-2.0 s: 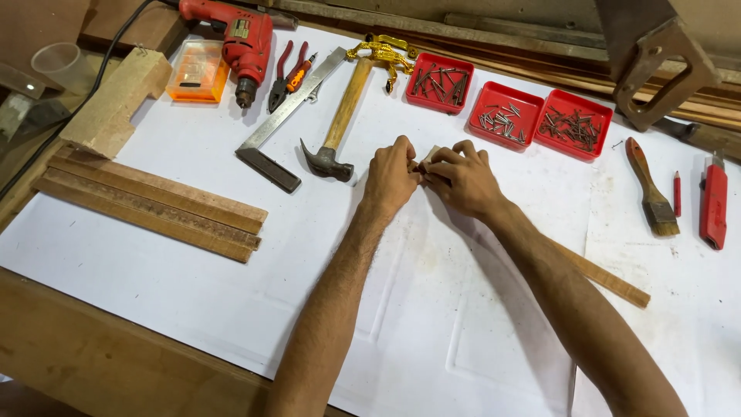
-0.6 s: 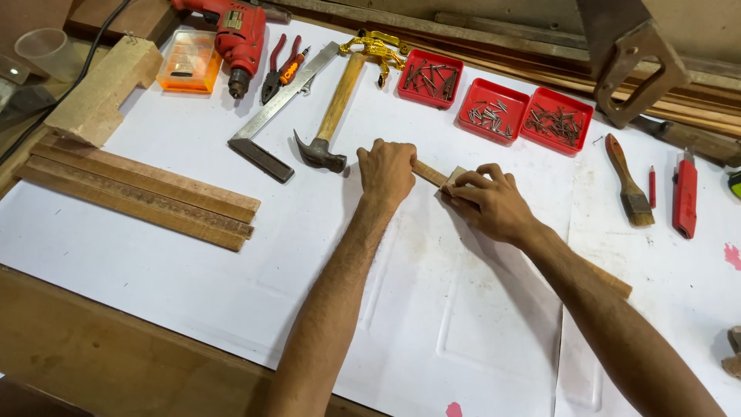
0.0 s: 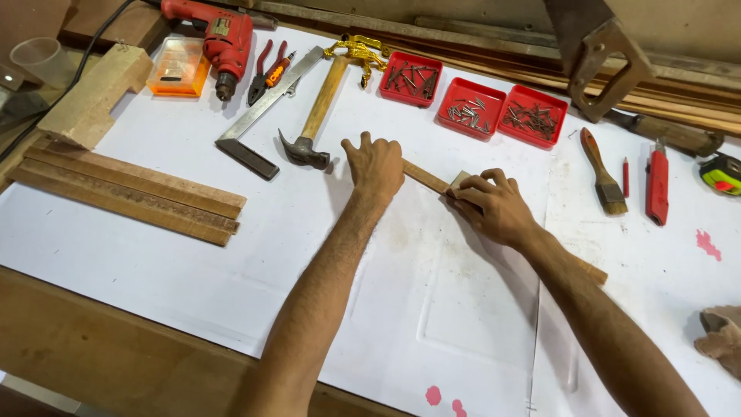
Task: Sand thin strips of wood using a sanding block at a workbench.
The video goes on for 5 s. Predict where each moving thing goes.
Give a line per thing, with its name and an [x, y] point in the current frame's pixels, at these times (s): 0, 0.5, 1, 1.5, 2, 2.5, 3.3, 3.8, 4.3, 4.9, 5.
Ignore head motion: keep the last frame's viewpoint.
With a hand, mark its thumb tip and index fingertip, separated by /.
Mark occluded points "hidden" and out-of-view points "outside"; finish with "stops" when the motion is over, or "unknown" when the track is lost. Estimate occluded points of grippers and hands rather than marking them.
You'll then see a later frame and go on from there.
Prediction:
thin brown wood strip: [482, 206] [501, 229] [487, 223] [487, 227] [490, 228] [503, 229] [632, 270] [640, 266] [583, 260] [672, 271] [688, 284]
sandpaper sanding block: [463, 185] [538, 220] [554, 217] [570, 219] stops
brown cloth rag: [721, 338] [721, 338] [721, 338] [721, 338] [721, 338] [721, 338] [719, 308] [569, 243] [628, 212] outside outside
left hand: [390, 168]/[389, 167] [438, 200]/[438, 189] [459, 218]/[465, 213] [461, 220]/[466, 212] [462, 221]/[464, 216] [463, 229]/[468, 214] [595, 283]/[593, 258] [584, 289]/[575, 277] [535, 281]/[532, 265] [617, 295]/[606, 271] [632, 304]/[620, 277]
right hand: [456, 206]/[454, 194] [532, 249]/[529, 232] [550, 255]/[548, 239] [542, 254]/[540, 245] [545, 251]/[543, 243] [560, 248]/[555, 237] outside [616, 294]/[609, 277] [674, 237]/[676, 226] outside outside

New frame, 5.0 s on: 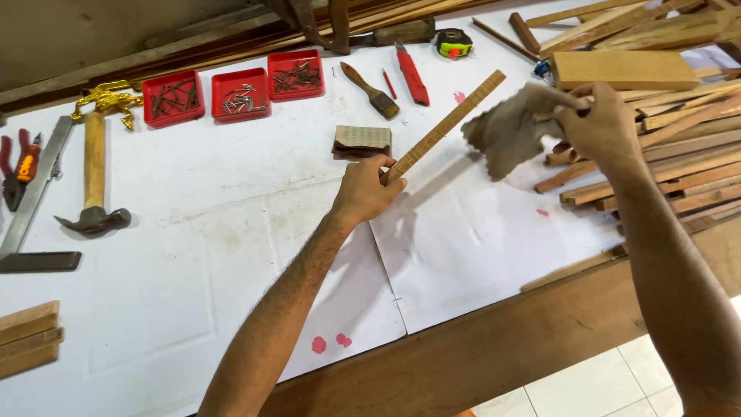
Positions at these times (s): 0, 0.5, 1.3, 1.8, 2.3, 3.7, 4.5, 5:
thin brown wood strip: [421, 147] [428, 169] [438, 155] hidden hidden [422, 188] stops
brown cloth rag: [515, 125] [510, 153] [525, 127] [525, 124] [516, 128] [485, 124] [351, 140] [214, 176]
left hand: [405, 183]/[394, 170] [418, 194]/[409, 182] [480, 151]/[479, 140] [507, 124]/[497, 126] [522, 109]/[513, 112] [466, 111]/[448, 82] [338, 152]/[329, 138] [198, 186]/[182, 181]
right hand: [560, 103]/[573, 95] [537, 158]/[550, 131] [588, 74]/[580, 80] [573, 92]/[572, 91] [537, 108]/[544, 97] [498, 131]/[517, 93] [380, 142]/[370, 122] [218, 152]/[222, 138]

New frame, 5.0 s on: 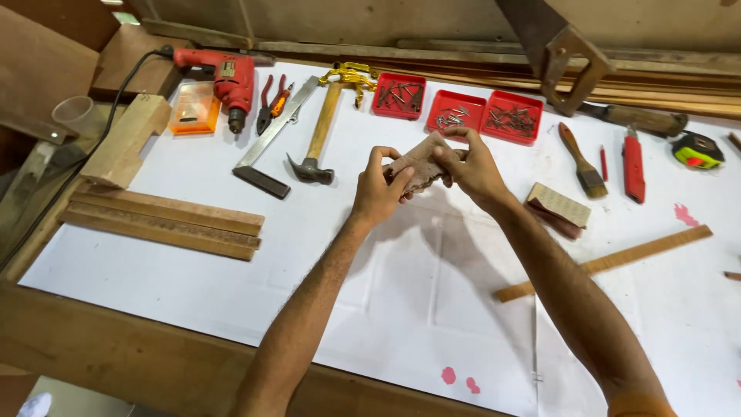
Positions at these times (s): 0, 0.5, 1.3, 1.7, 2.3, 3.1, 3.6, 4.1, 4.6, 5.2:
thin brown wood strip: [604, 263] [604, 263] [604, 263] [604, 263] [604, 263] [555, 245] [555, 232] [523, 226] [346, 210] [168, 246]
brown cloth rag: [419, 164] [301, 155] [183, 171] [181, 164] stops
left hand: [411, 169]/[398, 158] [282, 157]/[270, 144] [181, 186]/[167, 176] [191, 181]/[181, 169] [328, 186]/[326, 174] [524, 263]/[516, 255] [505, 233]/[498, 225] [490, 225]/[484, 209] [299, 219]/[290, 213] [93, 250]/[80, 250]
right hand: [439, 147]/[444, 136] [307, 143]/[312, 133] [181, 167]/[170, 151] [194, 174]/[181, 158] [350, 180]/[340, 162] [589, 251]/[572, 235] [578, 235]/[566, 223] [550, 237]/[541, 225] [392, 229]/[386, 211] [187, 261]/[186, 250]

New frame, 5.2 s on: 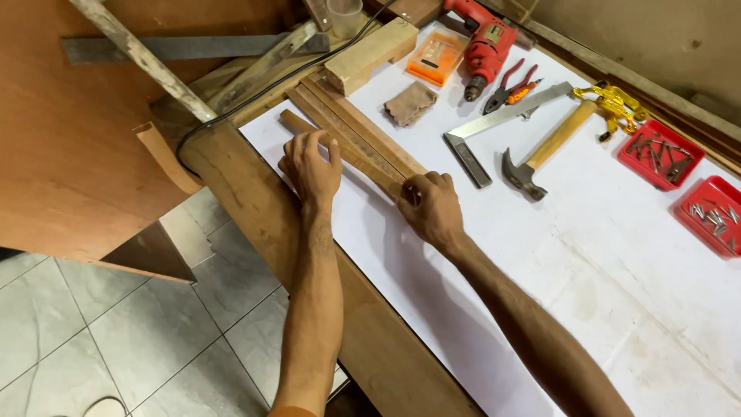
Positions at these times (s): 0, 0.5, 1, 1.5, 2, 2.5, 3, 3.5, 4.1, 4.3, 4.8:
thin brown wood strip: [353, 160] [346, 163] [348, 160] [342, 159] [342, 157] [331, 148] [331, 148] hidden hidden hidden hidden
left hand: [335, 143]/[325, 136] [333, 146]/[325, 142] [342, 152]/[327, 142] [389, 168]/[378, 146] [390, 158]/[380, 145] [534, 236]/[540, 224] outside outside outside outside outside
right hand: [401, 201]/[404, 190] [370, 198]/[378, 186] [366, 200]/[371, 186] [423, 183]/[424, 176] [422, 190]/[422, 181] [580, 278]/[582, 262] outside outside outside outside outside

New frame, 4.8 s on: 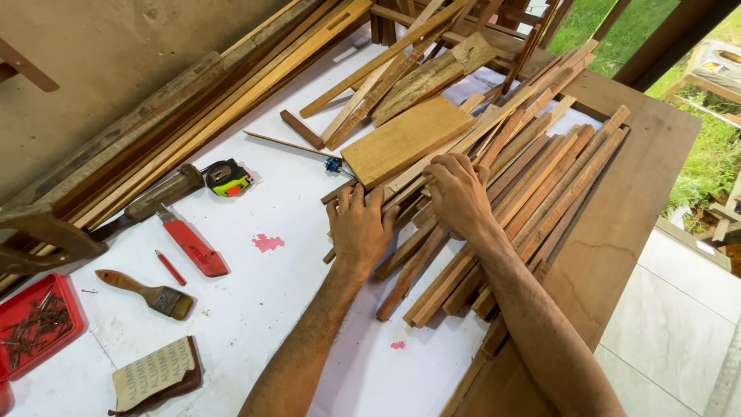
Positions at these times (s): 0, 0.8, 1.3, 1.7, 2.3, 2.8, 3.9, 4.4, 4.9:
saw-marked wood strip: [454, 151] [451, 147] [450, 142] [447, 152] [451, 146] [443, 149] stops
light brown wood slat: hidden hidden hidden hidden hidden hidden [478, 178] [467, 166] [468, 159]
left hand: [398, 210]/[379, 189] [403, 212]/[388, 189] [388, 189]/[378, 182] [388, 219]/[391, 214] [383, 216]/[378, 209] [379, 216]/[373, 214] [442, 231]/[426, 215] [410, 210]/[403, 222] [421, 241]/[405, 213]
right hand: [432, 182]/[426, 173] [434, 175]/[439, 156] [430, 189]/[435, 151] [442, 186]/[440, 173] [445, 190]/[443, 180] [459, 183]/[452, 178] [484, 181]/[469, 174] [477, 170]/[471, 150] [477, 191]/[469, 166]

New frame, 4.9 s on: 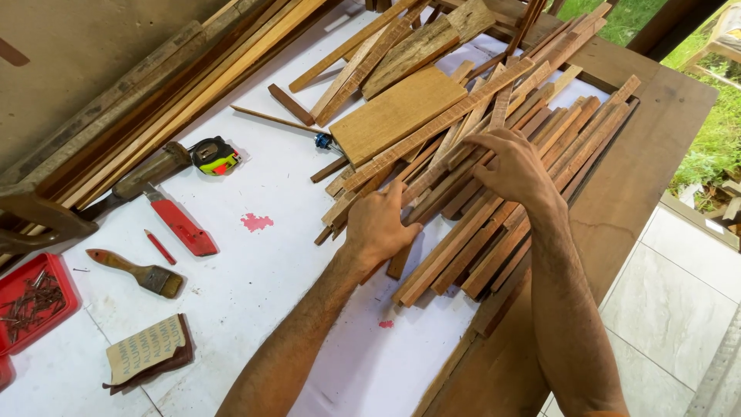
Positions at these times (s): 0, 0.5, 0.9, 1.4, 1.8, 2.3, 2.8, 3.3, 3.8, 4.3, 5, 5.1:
saw-marked wood strip: [442, 123] [442, 123] [442, 123] [442, 123] [442, 123] [452, 127] [478, 139] [481, 143] [475, 144] stops
left hand: [421, 223]/[405, 194] [413, 212]/[394, 174] [431, 226]/[409, 203] [414, 201]/[400, 206] [434, 217]/[400, 209] [397, 184]/[385, 168] [432, 206]/[421, 192] [421, 201]/[408, 191] [401, 202]/[389, 182] [378, 194]/[366, 185] [369, 199]/[352, 176] [369, 202]/[352, 177]
right hand: [480, 172]/[473, 146] [494, 180]/[470, 153] [480, 174]/[475, 158] [506, 147]/[498, 144] [488, 145]/[487, 135] [465, 156]/[475, 153] [471, 154]/[465, 146] [476, 154]/[471, 145] [442, 165]/[438, 154] [430, 169]/[424, 164] [423, 171]/[419, 152] [424, 171]/[420, 153]

